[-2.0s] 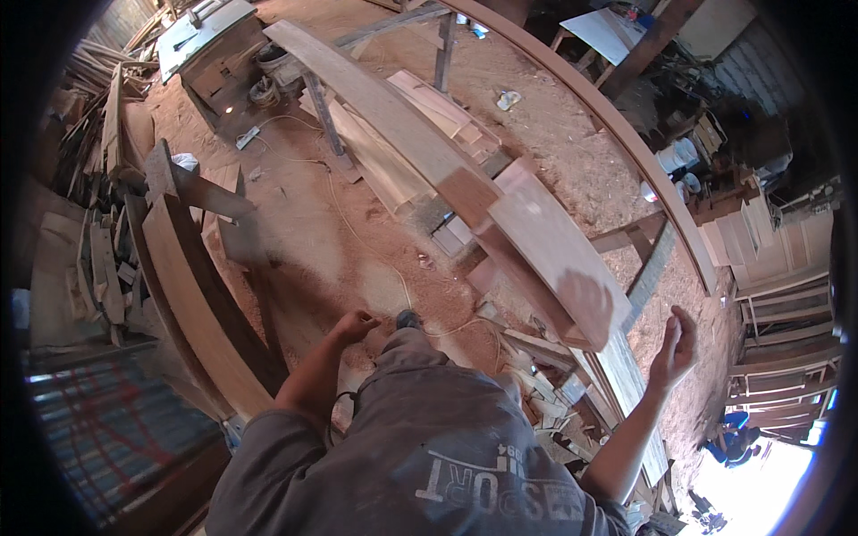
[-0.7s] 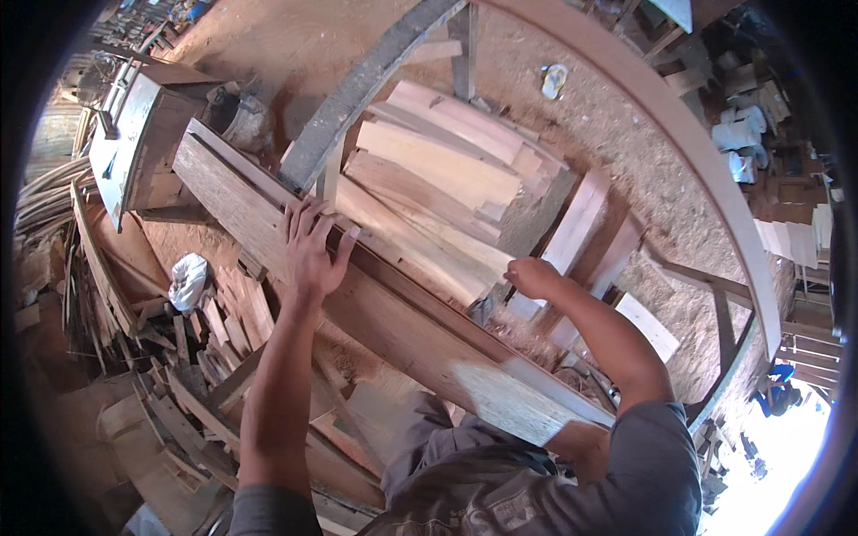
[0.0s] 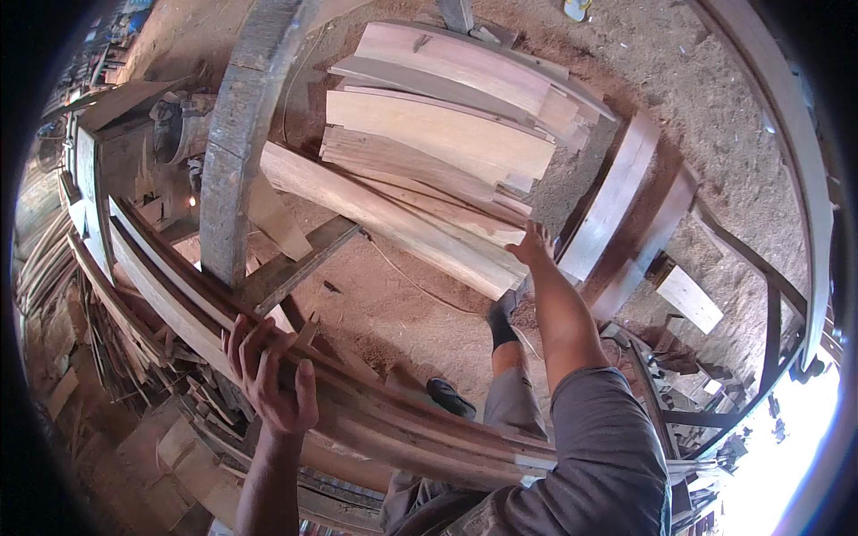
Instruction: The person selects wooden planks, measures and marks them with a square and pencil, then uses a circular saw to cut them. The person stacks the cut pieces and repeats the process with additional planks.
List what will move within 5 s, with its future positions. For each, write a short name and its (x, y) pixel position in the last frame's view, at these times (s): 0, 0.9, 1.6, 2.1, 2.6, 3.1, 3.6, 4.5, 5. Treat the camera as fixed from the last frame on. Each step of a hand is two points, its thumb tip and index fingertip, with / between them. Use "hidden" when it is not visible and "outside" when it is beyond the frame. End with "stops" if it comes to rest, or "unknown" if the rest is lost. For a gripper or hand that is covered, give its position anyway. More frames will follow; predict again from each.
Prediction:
flat light-brown wooden plank: (429, 205) (429, 205) (437, 205) (436, 214) hidden hidden outside (684, 519) (702, 506)
left hand: (308, 362)/(288, 336) (298, 368)/(281, 342) (295, 366)/(281, 341) (310, 350)/(295, 332) (433, 403)/(360, 407) unknown
right hand: (507, 248)/(525, 220) (488, 289)/(493, 285) (499, 231)/(513, 236) (550, 243)/(557, 229) unknown

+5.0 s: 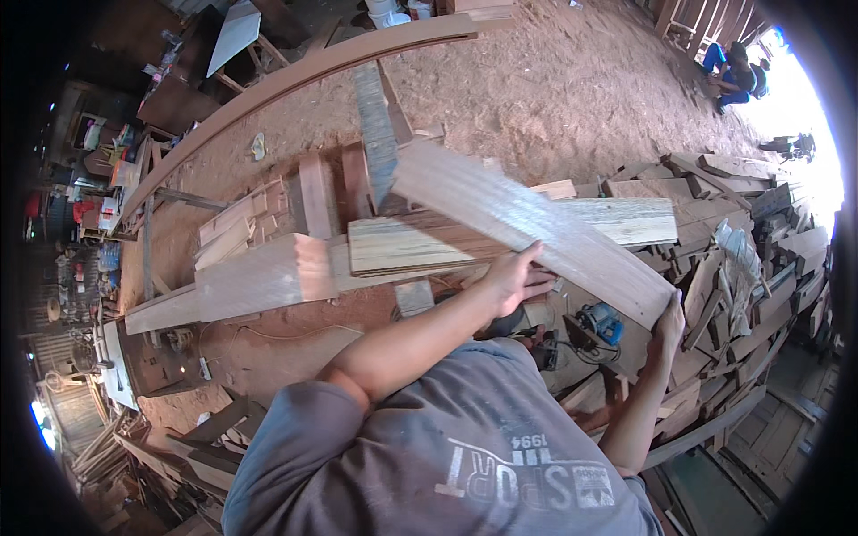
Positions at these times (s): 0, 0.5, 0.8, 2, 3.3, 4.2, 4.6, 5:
flat light-brown wooden plank: (536, 228) (571, 233) (567, 214) (590, 254) (560, 232) (532, 226) (510, 231) (524, 229)
stack of pale wooden planks: (476, 237) (476, 237) (549, 226) (575, 244) (551, 222) (526, 214) (508, 221) (520, 220)
left hand: (538, 240)/(546, 253) (527, 280)/(522, 228) (494, 265)/(500, 189) (486, 254)/(482, 233) (471, 240)/(471, 209) (472, 240)/(472, 201) (485, 242)/(482, 194) (485, 240)/(484, 192)
right hand: (676, 291)/(660, 291) (678, 223)/(666, 234) (663, 188)/(662, 202) (700, 265)/(701, 240) (685, 242)/(662, 221) (669, 232)/(658, 222) (675, 232)/(665, 231) (696, 241)/(687, 237)

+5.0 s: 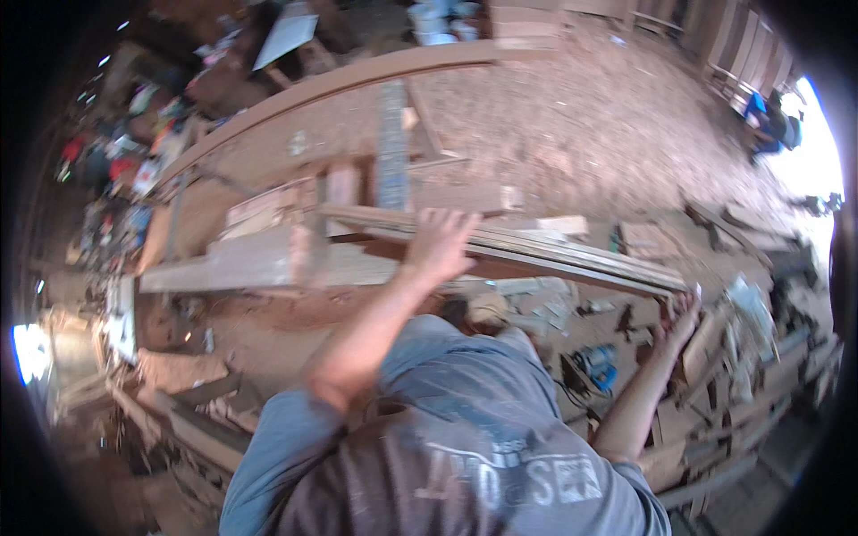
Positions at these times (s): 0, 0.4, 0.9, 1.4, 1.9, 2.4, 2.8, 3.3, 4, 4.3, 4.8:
flat light-brown wooden plank: (516, 256) (583, 264) (598, 267) (750, 255) (753, 161) (495, 195) (513, 218) (519, 232) (548, 241) stops
stack of pale wooden planks: (509, 245) (560, 266) (535, 257) (522, 255) (513, 249) (487, 246) (501, 246) (517, 245) (541, 254) stops
left hand: (473, 260)/(478, 213) (460, 255)/(472, 213) (460, 252)/(467, 223) (465, 252)/(470, 221) (467, 253)/(471, 223) (477, 256)/(481, 223) (476, 252)/(464, 210) (459, 247)/(463, 219) (447, 248)/(451, 219) stops
right hand: (700, 294)/(694, 290) (743, 293)/(734, 293) (718, 303)/(703, 273) (805, 268)/(797, 234) (678, 24)/outside (451, 190)/(441, 169) (463, 209)/(458, 203) (643, 245)/(643, 235) (682, 283)/(655, 253) (682, 282)/(656, 251) (676, 279)/(649, 249)

